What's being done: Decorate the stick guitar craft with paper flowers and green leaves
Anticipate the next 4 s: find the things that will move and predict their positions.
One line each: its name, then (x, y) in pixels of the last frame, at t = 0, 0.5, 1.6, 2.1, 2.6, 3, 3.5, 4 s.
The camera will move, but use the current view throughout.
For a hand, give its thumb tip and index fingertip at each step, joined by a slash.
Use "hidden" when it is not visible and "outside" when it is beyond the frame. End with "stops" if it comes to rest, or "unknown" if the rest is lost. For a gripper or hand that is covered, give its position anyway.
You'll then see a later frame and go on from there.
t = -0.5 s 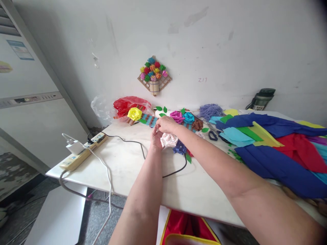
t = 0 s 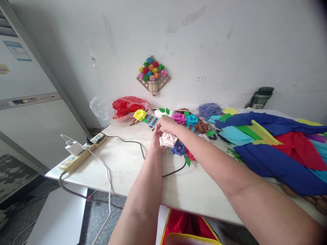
green paper leaf on a stem: hidden (144, 127) (137, 133) (136, 132) (136, 132) (139, 128) hidden hidden
left hand: (157, 125)/(167, 124) (160, 126)/(165, 125) (149, 126)/(159, 123) (149, 125)/(160, 122) (153, 124)/(160, 123) (159, 125)/(161, 126) (160, 125)/(160, 128) (161, 126)/(159, 132)
right hand: (161, 129)/(159, 129) (161, 129)/(158, 128) (195, 121)/(191, 124) (189, 130)/(188, 126) (191, 128)/(189, 126) (194, 127)/(191, 125) (192, 126)/(190, 125) (198, 120)/(190, 122)

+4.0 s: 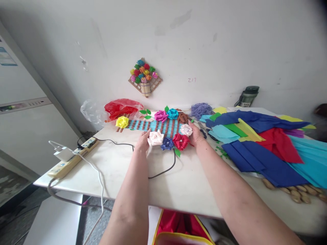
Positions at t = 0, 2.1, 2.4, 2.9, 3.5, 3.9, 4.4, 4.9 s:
stick guitar craft with paper flowers: (165, 127) (168, 121) (170, 120) (171, 118) (171, 121) stops
green paper leaf on a stem: hidden (140, 116) (135, 121) (137, 118) (140, 114) (152, 115) (157, 117) (162, 116)
left hand: (152, 128)/(150, 134) (157, 121)/(155, 122) (151, 120)/(150, 121) (153, 118)/(151, 122) (159, 123)/(157, 127) (168, 127)/(164, 131) (171, 127)/(168, 130) (177, 126)/(174, 129)
right hand: (187, 120)/(180, 123) (188, 128)/(187, 126) (187, 127)/(187, 125) (184, 125)/(184, 124) (184, 123)/(185, 121) (167, 133)/(167, 132) (172, 135)/(173, 135) (194, 130)/(195, 131)

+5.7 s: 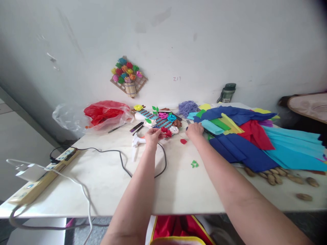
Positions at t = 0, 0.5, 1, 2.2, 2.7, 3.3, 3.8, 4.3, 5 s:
dark blue-handled scissors: (188, 127) (188, 128) hidden (171, 131) (169, 130) (165, 132) (165, 137) (159, 139) (159, 140)
green paper leaf on a stem: (148, 121) (148, 121) (146, 121) (143, 124) (137, 126) (128, 130) (125, 132) (132, 130) (133, 131)
left hand: (163, 128)/(160, 130) (162, 129)/(159, 131) (160, 128)/(157, 130) (158, 127)/(155, 130) (149, 126)/(147, 129) (140, 128)/(139, 130) (137, 128)/(137, 130) (146, 127)/(144, 129) (147, 128)/(145, 130)

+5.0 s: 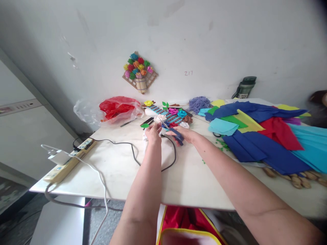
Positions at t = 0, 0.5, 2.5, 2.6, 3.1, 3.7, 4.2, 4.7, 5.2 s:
dark blue-handled scissors: (172, 132) (172, 130) (201, 135) (206, 133) stops
green paper leaf on a stem: (145, 125) (145, 125) (153, 119) (154, 119) (159, 118) (164, 114) (167, 112) stops
left hand: (157, 123)/(155, 124) (157, 122)/(156, 125) (165, 123)/(161, 126) (166, 122)/(163, 126) (169, 123)/(167, 126) (170, 126)/(166, 126) (175, 131)/(173, 127) (177, 129)/(173, 127) (177, 131)/(176, 127)
right hand: (164, 133)/(171, 135) (164, 129)/(168, 135) (195, 127)/(195, 125) (185, 124)/(186, 126) (170, 128)/(170, 130) (172, 126)/(172, 128) (175, 125)/(175, 127) stops

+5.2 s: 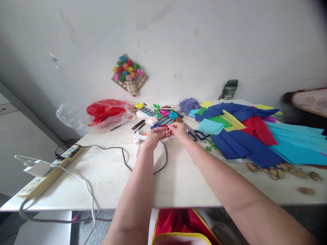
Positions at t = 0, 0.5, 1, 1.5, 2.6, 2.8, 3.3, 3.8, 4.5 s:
green paper leaf on a stem: (159, 114) (161, 113) (162, 113) (161, 115) hidden hidden hidden (156, 124) (152, 123)
left hand: (168, 133)/(167, 129) (169, 132)/(166, 129) (171, 132)/(168, 129) (170, 132)/(168, 129) (173, 133)/(168, 132) (170, 131)/(166, 131) (171, 131)/(167, 128) (164, 124)/(163, 128) (161, 125)/(159, 127)
right hand: (169, 126)/(168, 128) (168, 125)/(168, 127) (169, 126)/(168, 127) (170, 127)/(168, 129) (170, 130)/(167, 130) (169, 130)/(167, 130) (170, 129)/(168, 130) (167, 129)/(166, 132) (166, 131)/(165, 133)

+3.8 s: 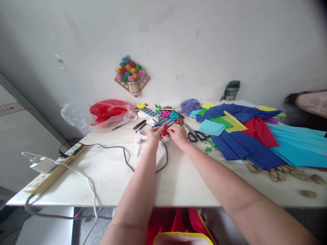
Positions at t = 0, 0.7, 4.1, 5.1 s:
green paper leaf on a stem: (157, 125) (153, 123) (145, 115) (144, 115)
left hand: (165, 125)/(163, 128) (161, 125)/(159, 127) (150, 116)/(148, 118) (150, 117)/(148, 118)
right hand: (168, 130)/(166, 132) (167, 131)/(166, 133) (174, 112)/(177, 118) (179, 106)/(173, 114)

